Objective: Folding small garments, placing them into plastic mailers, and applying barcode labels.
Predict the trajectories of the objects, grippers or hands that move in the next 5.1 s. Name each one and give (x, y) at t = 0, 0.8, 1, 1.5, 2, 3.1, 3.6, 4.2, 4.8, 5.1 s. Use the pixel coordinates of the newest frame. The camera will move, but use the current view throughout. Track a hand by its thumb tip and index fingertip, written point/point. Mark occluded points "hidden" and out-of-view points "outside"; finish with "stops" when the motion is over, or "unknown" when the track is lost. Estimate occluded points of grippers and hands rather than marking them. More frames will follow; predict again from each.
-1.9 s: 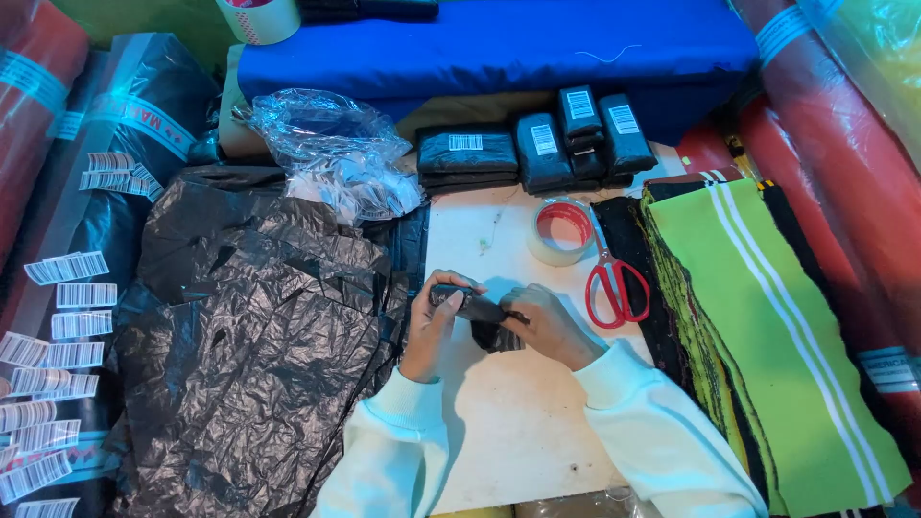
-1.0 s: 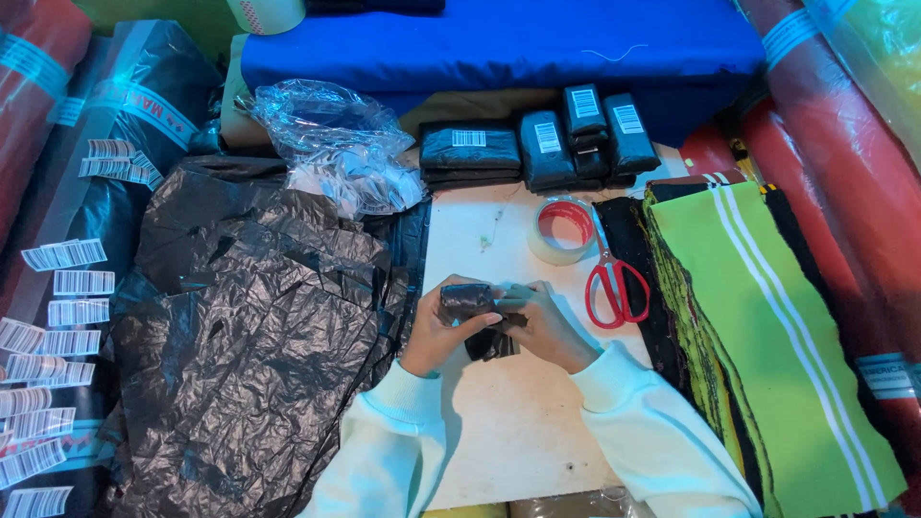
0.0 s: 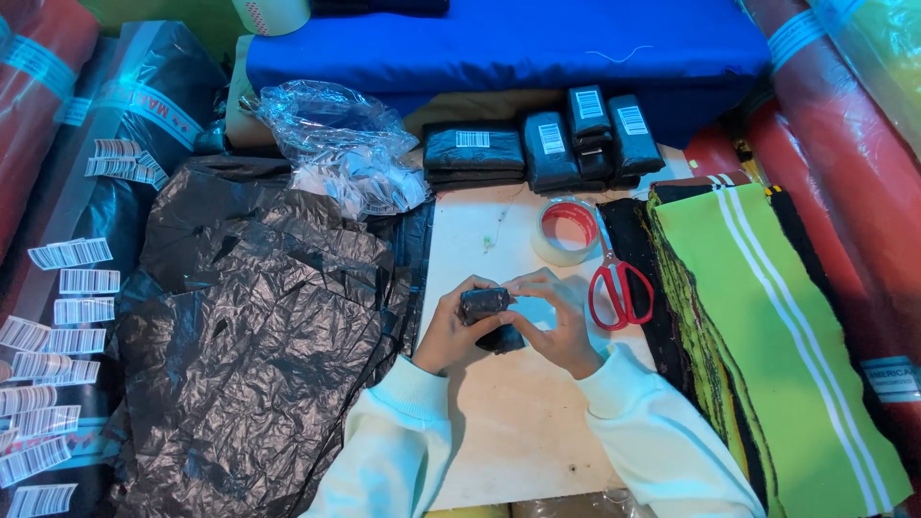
small black plastic-wrapped parcel: (486, 308) (486, 312) (489, 310) (495, 298) (515, 282) (484, 339) (487, 336) (512, 309) (482, 295) (481, 295)
left hand: (508, 313)/(500, 302) (505, 312)/(500, 302) (505, 312)/(501, 300) (513, 307)/(513, 287) (511, 320)/(498, 321) (485, 299)/(481, 307) (491, 299)/(486, 271) (509, 323)/(500, 294) (480, 320)/(487, 281) (495, 309)/(498, 300)
right hand: (501, 316)/(509, 293) (500, 311)/(493, 292) (500, 312)/(509, 279) (496, 309)/(511, 255) (548, 267)/(545, 252) (499, 309)/(494, 311) (501, 304)/(501, 300) (503, 286)/(511, 286) (509, 294)/(510, 307) (519, 289)/(525, 289)

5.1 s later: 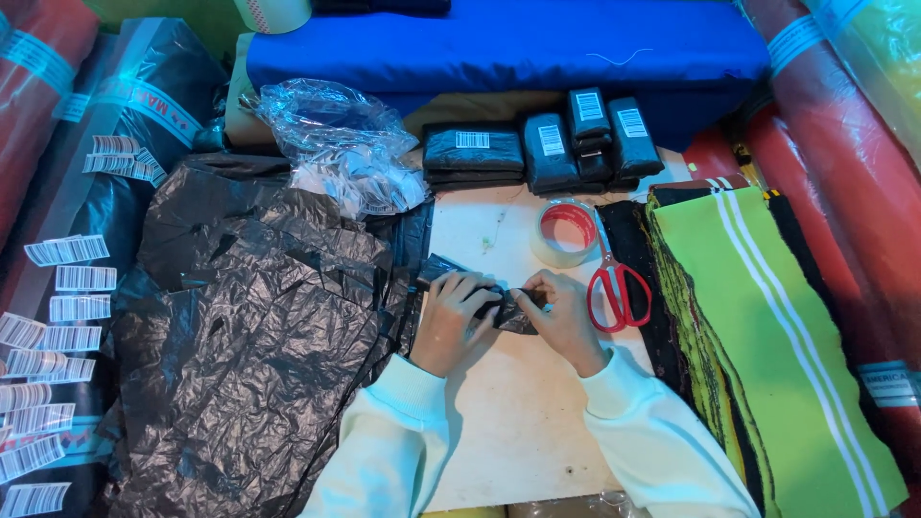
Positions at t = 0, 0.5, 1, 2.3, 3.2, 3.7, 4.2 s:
left hand: (493, 308)/(496, 299) (486, 299)/(490, 293) (488, 302)/(491, 299) (487, 310)/(489, 302) (477, 322)/(481, 319) (487, 312)/(481, 312) (494, 310)/(482, 310)
right hand: (517, 289)/(523, 288) (522, 302)/(522, 277) (515, 299)/(520, 293) (497, 334)/(503, 317) (509, 323)/(514, 328) (515, 314)/(512, 311) (516, 319)/(516, 310)

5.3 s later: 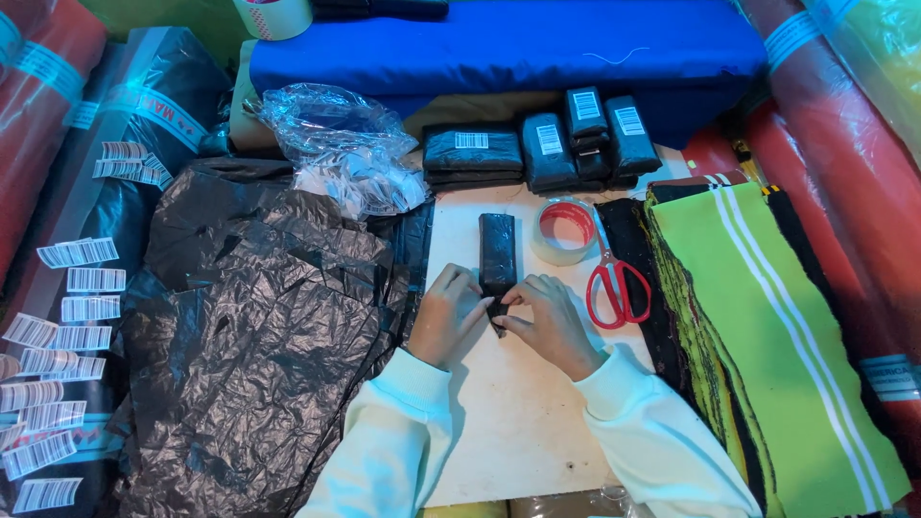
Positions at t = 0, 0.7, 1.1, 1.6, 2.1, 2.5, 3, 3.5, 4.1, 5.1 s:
left hand: (490, 300)/(480, 293) (489, 319)/(488, 317) (487, 332)/(486, 325) (493, 324)/(486, 330) (495, 311)/(493, 318) (494, 304)/(485, 304) (495, 303)/(485, 304) (491, 313)/(485, 315) (486, 303)/(482, 308) (487, 305)/(487, 305)

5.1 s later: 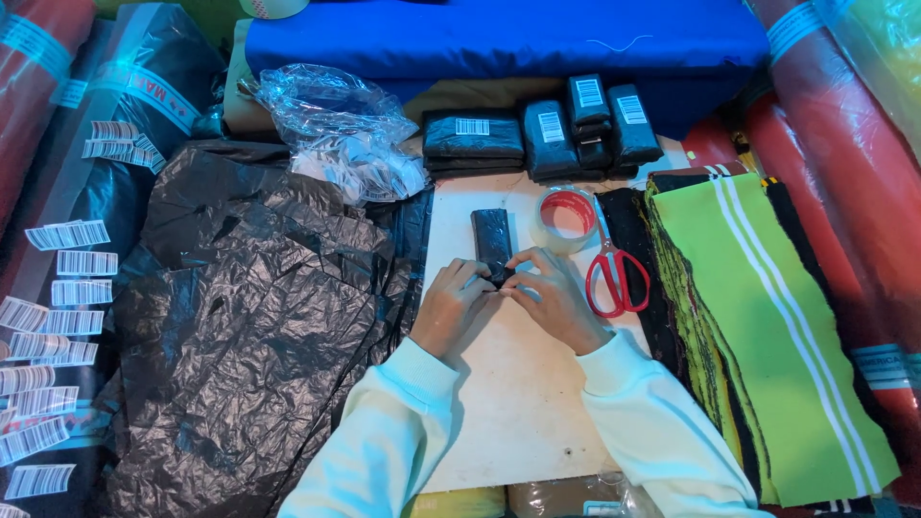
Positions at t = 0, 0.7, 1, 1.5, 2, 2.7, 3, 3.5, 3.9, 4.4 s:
small black plastic-wrapped parcel: (494, 245) (497, 247) (497, 250) (499, 291) (502, 312) (495, 296) (498, 298) (504, 288) (500, 294) (503, 299)
left hand: (490, 290)/(490, 290) (493, 286)/(491, 289) (500, 288)/(492, 297) (501, 310)/(499, 291) (497, 317)/(480, 272) (481, 303)/(467, 264) (485, 296)/(480, 257) (524, 311)/(511, 273) (502, 281)/(502, 256) (505, 287)/(494, 245)
right hand: (506, 291)/(509, 289) (505, 288)/(496, 272) (510, 285)/(505, 283) (510, 300)/(516, 300) (511, 311)/(513, 314) (504, 333)/(491, 296) (504, 320)/(492, 303) (517, 303)/(518, 281) (514, 285)/(508, 276) (513, 294)/(533, 278)

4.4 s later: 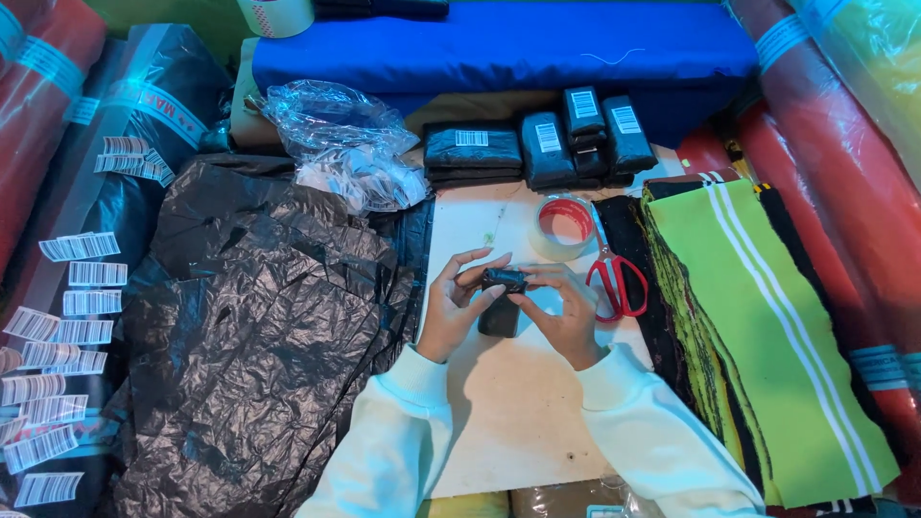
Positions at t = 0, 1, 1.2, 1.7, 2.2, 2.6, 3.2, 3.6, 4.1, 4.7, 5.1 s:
small black plastic-wrapped parcel: (501, 302) (495, 310) (501, 317) (508, 328) (508, 331) (510, 330) (505, 320) stops
left hand: (503, 291)/(492, 251) (499, 284)/(499, 281) (509, 291)/(502, 281) (502, 302)/(508, 291) (510, 300)/(514, 289) (510, 301)/(513, 286) (507, 293)/(505, 295) (494, 282)/(496, 283) (500, 290)/(500, 290) stops
right hand: (511, 297)/(530, 281) (501, 315)/(522, 286) (524, 299)/(531, 297) (523, 294)/(525, 288) (526, 299)/(523, 297) (525, 293)/(522, 292) (523, 301)/(527, 304) (519, 298)/(527, 293) (526, 300)/(516, 298) (525, 302)/(538, 282) (525, 301)/(519, 298)

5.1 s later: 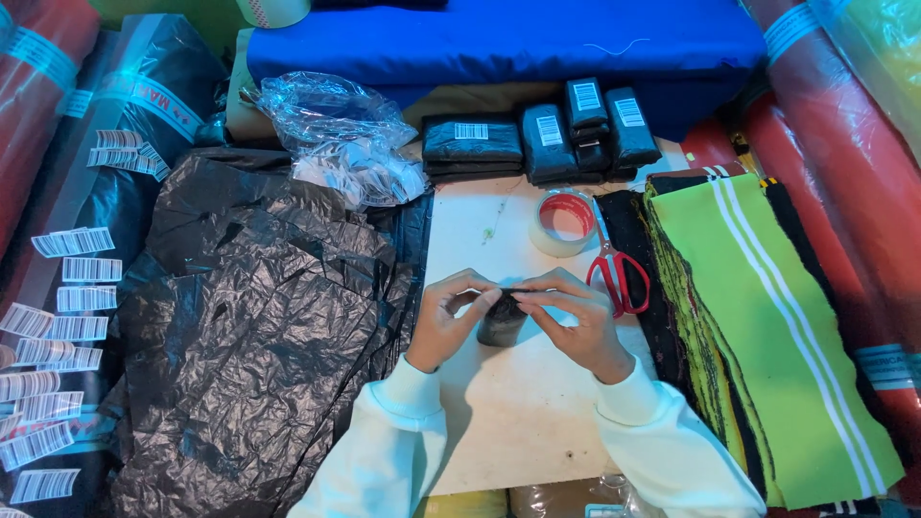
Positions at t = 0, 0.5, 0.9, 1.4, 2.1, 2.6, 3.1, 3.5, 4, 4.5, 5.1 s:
small black plastic-wrapped parcel: (502, 318) (503, 318) (502, 318) (504, 320) (505, 318) (504, 323) (506, 325) (502, 319) (499, 286) (508, 287) (506, 292)
left hand: (494, 291)/(502, 293) (487, 300)/(486, 289) (493, 296)/(493, 297) (501, 296)/(492, 285) (501, 298)/(505, 297) (506, 302)/(495, 291) (513, 310)/(505, 305) (506, 293)/(489, 281) (501, 253)/(504, 238) (509, 260)/(513, 272) (497, 268)/(502, 266)
right hand: (523, 302)/(517, 300) (524, 300)/(517, 295) (528, 296)/(516, 297) (529, 295)/(519, 303) (527, 295)/(524, 310) (523, 302)/(520, 301) (531, 294)/(524, 292) (529, 282)/(526, 282) (521, 256)/(512, 248) (529, 253)/(526, 248) (528, 268)/(529, 263)

